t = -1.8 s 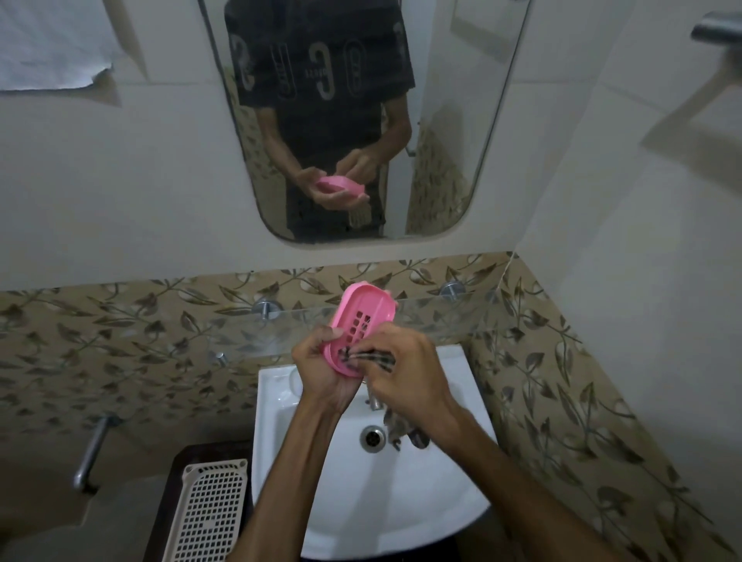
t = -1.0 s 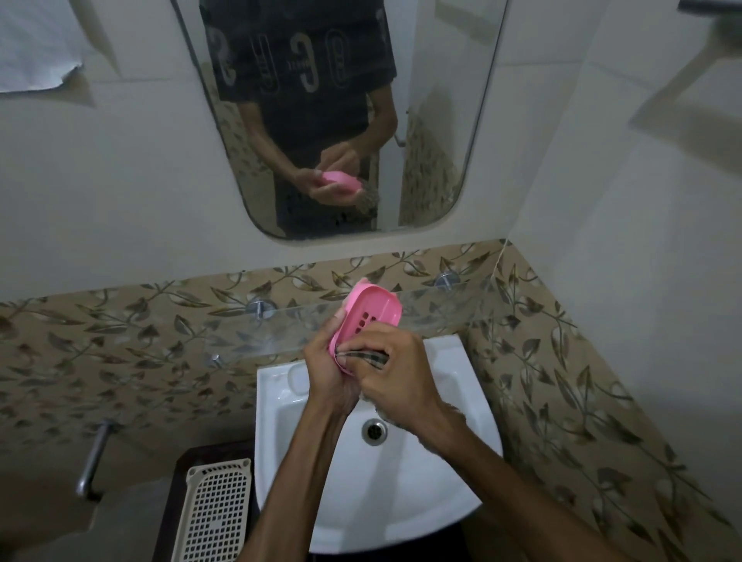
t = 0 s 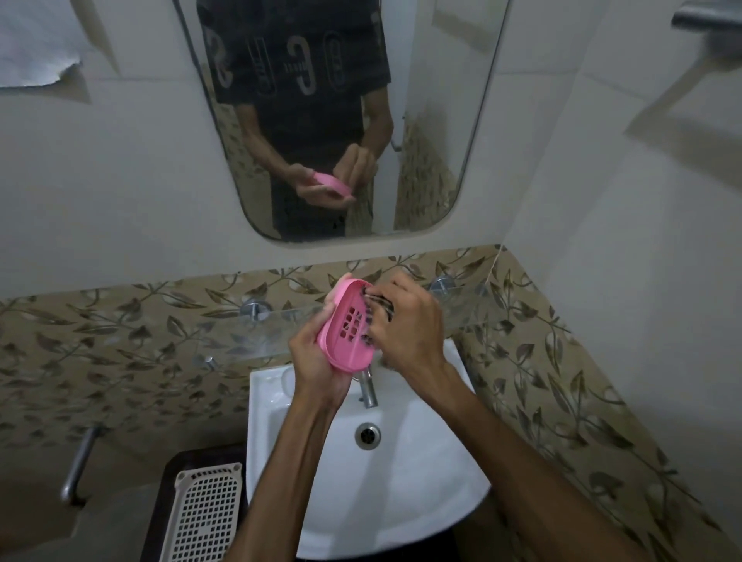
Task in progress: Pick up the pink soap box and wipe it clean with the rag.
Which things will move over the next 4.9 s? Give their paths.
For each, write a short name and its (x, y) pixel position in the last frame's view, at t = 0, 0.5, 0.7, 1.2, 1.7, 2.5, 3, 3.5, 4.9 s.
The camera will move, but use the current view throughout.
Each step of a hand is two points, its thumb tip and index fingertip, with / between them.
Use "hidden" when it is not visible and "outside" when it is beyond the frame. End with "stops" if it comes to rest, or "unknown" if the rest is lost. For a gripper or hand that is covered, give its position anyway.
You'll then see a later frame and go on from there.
pink soap box: (349, 326) (359, 326) (355, 324) (352, 320) (354, 321) (365, 315) (363, 353) (357, 338) (346, 358)
checked grey rag: (378, 308) (368, 406) (370, 335) (382, 375) (387, 359) (363, 364) (385, 374) (367, 356) (385, 365)
left hand: (336, 306)/(358, 292) (346, 314)/(366, 305) (348, 314)/(369, 310) (348, 306)/(370, 300) (341, 307)/(354, 294) (351, 323)/(365, 302) (351, 317)/(378, 314) (342, 295)/(378, 308) (331, 301)/(374, 313)
right hand: (378, 304)/(371, 294) (353, 359)/(347, 345) (366, 328)/(358, 312) (372, 320)/(366, 302) (368, 337)/(364, 323) (354, 342)/(353, 323) (369, 322)/(369, 308) (353, 337)/(349, 323) (362, 330)/(358, 322)

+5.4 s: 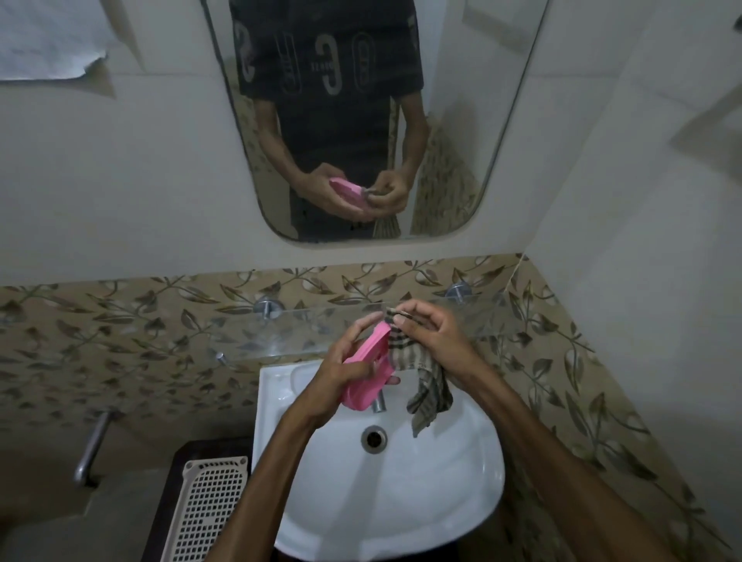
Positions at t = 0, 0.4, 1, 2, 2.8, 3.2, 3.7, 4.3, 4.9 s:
pink soap box: (370, 364) (353, 373) (378, 342) (379, 343) (381, 340) (384, 326) (372, 337) (366, 341) (378, 342)
checked grey rag: (421, 373) (400, 358) (401, 361) (414, 385) (428, 385) (392, 357) (419, 370) (399, 335) (426, 377)
left hand: (381, 369)/(388, 318) (380, 370)/(391, 355) (396, 350)/(395, 351) (388, 345)/(368, 307) (382, 347)/(371, 350) (373, 342)/(375, 343) (385, 346)/(363, 348) (381, 335)/(388, 326) (395, 336)/(395, 320)
right hand: (394, 320)/(391, 316) (378, 338)/(374, 327) (379, 344)/(377, 336) (401, 313)/(400, 317) (404, 314)/(407, 306) (373, 338)/(373, 332) (400, 304)/(399, 304) (374, 323)/(377, 312) (404, 329)/(405, 321)

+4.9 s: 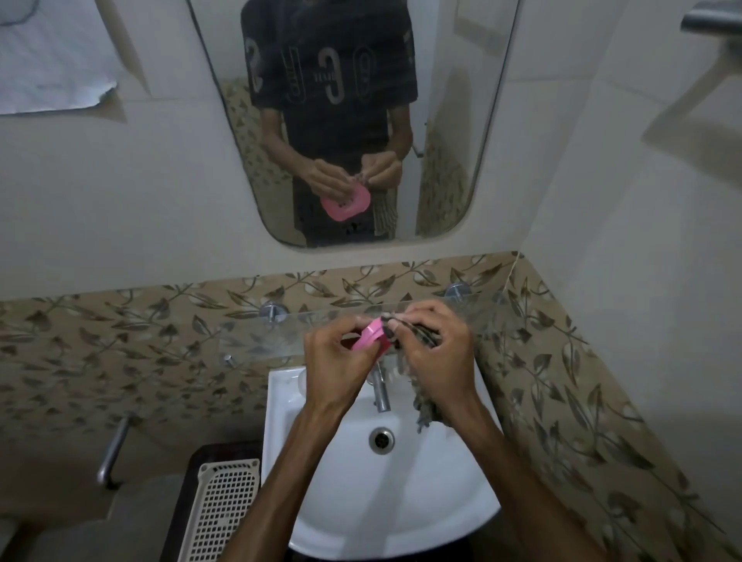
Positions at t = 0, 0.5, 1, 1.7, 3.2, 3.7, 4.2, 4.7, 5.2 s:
pink soap box: (371, 338) (362, 337) (358, 345) (352, 345) (368, 337) (325, 324) (332, 323) (337, 326) (331, 333)
checked grey rag: (417, 371) (396, 359) (403, 381) (379, 374) (379, 383) (363, 367) (367, 360) (371, 360) (378, 365)
left hand: (388, 332)/(386, 316) (379, 328)/(376, 312) (364, 335)/(363, 313) (346, 317)/(352, 304) (401, 365)/(380, 324) (309, 320)/(327, 298) (318, 324)/(332, 305) (330, 328)/(343, 304) (323, 332)/(331, 310)
right hand: (396, 325)/(396, 317) (389, 320)/(388, 312) (385, 316)/(382, 316) (364, 327)/(363, 318) (387, 318)/(387, 312) (348, 359)/(345, 336) (349, 346)/(338, 333) (362, 353)/(345, 342) (374, 343)/(357, 336)

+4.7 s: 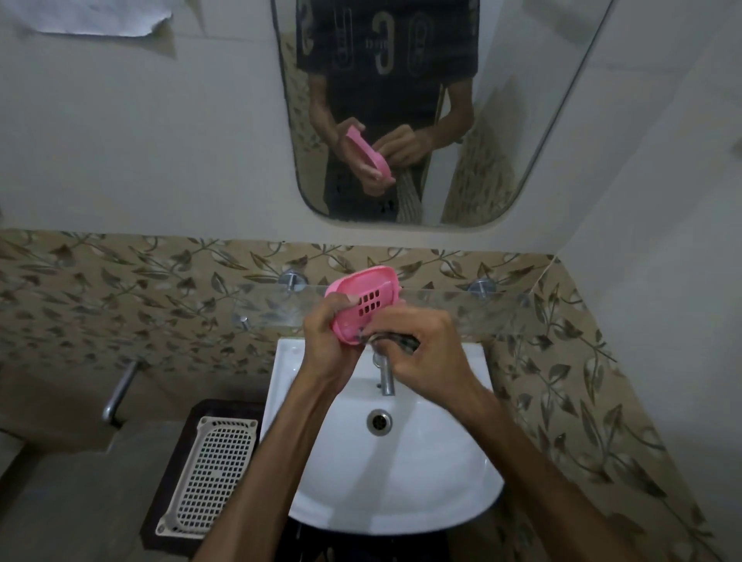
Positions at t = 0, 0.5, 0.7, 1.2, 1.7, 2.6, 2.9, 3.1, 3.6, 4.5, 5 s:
pink soap box: (364, 304) (357, 311) (355, 314) (362, 307) (360, 309) (364, 314) (358, 312) (365, 310) (365, 312) (350, 296) (349, 303)
checked grey rag: (394, 344) (398, 350) (379, 364) (388, 368) (380, 369) (401, 347) (375, 392) (383, 353) (375, 382) (346, 360) (392, 361)
left hand: (358, 305)/(373, 283) (350, 308)/(360, 287) (345, 310)/(361, 287) (351, 303)/(368, 286) (351, 301)/(370, 286) (350, 289)/(376, 289) (348, 295)/(365, 295) (351, 291)/(380, 290) (334, 290)/(369, 293) (338, 285)/(376, 295) (322, 259)/(371, 280)
right hand: (386, 335)/(369, 322) (397, 327)/(382, 317) (375, 348)/(357, 337) (392, 319)/(389, 304) (385, 323)/(381, 306) (379, 306)/(376, 292) (378, 337)/(369, 323) (365, 344)/(351, 330) (360, 343)/(358, 329) (333, 324)/(336, 299) (377, 349)/(367, 335)

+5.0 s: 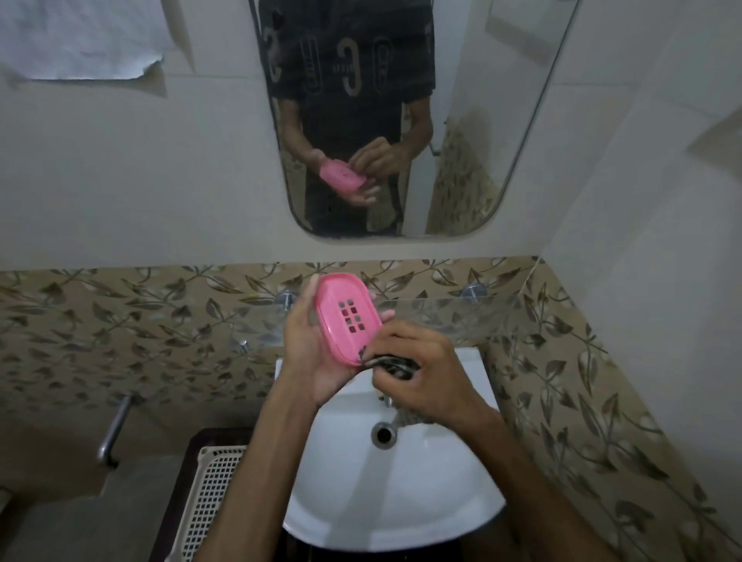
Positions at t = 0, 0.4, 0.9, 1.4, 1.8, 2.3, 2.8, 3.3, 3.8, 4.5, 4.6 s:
pink soap box: (349, 319) (362, 327) (370, 321) (364, 323) (356, 318) (364, 324) (366, 325) (361, 331) (362, 322) (365, 315) (366, 311)
checked grey rag: (397, 372) (419, 390) (413, 354) (390, 424) (419, 366) (393, 405) (399, 376) (392, 361) (383, 353) (377, 361) (383, 355)
left hand: (321, 278)/(368, 295) (339, 286)/(381, 301) (353, 289)/(383, 293) (356, 296)/(383, 296) (333, 289)/(364, 288) (341, 292)/(372, 299) (345, 293)/(377, 296) (343, 300)/(378, 304) (349, 298)/(384, 299) stops
right hand: (381, 362)/(370, 349) (398, 368)/(386, 359) (402, 336)/(406, 330) (369, 365)/(364, 356) (407, 351)/(409, 340) (393, 374)/(387, 365) (389, 359)/(388, 348) (376, 349)/(370, 338) (378, 319)/(373, 308) (362, 330)/(356, 319) (363, 323)/(357, 313)

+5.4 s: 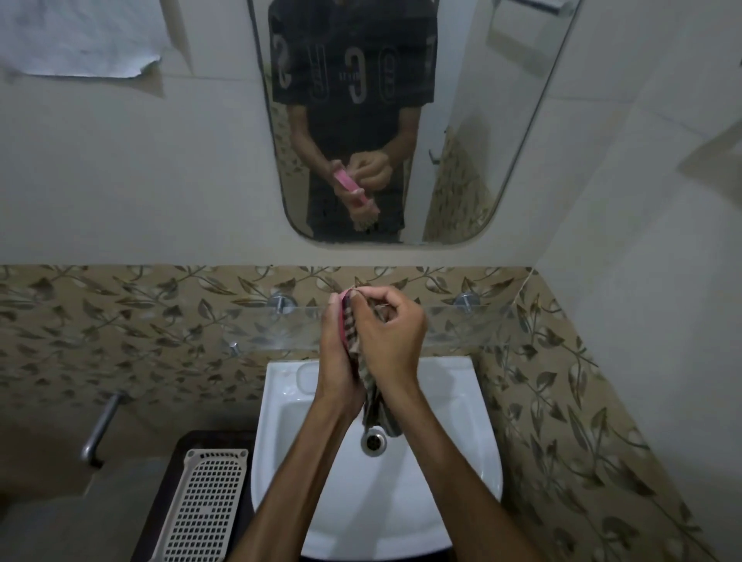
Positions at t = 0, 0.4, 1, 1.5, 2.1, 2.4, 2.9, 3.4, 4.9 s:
pink soap box: (345, 317) (345, 315) (351, 317) (362, 318) (346, 313) (358, 320) (360, 336) (367, 332) (368, 372)
checked grey rag: (369, 365) (363, 359) (362, 393) (373, 353) (369, 400) (372, 388) (367, 378) (375, 375) (393, 369)
left hand: (341, 296)/(374, 299) (341, 301)/(375, 303) (334, 303)/(369, 307) (338, 291)/(382, 306) (357, 306)/(372, 298) (377, 323)/(369, 288) (350, 295)/(375, 324) (353, 306)/(377, 319) (352, 340)/(360, 339)
right hand: (355, 298)/(355, 293) (355, 303)/(355, 300) (339, 331)/(336, 321) (354, 342)/(357, 328) (356, 300)/(356, 300) (362, 305)/(360, 302) (345, 373)/(345, 361) (364, 330)/(363, 319) (381, 357)/(377, 352)

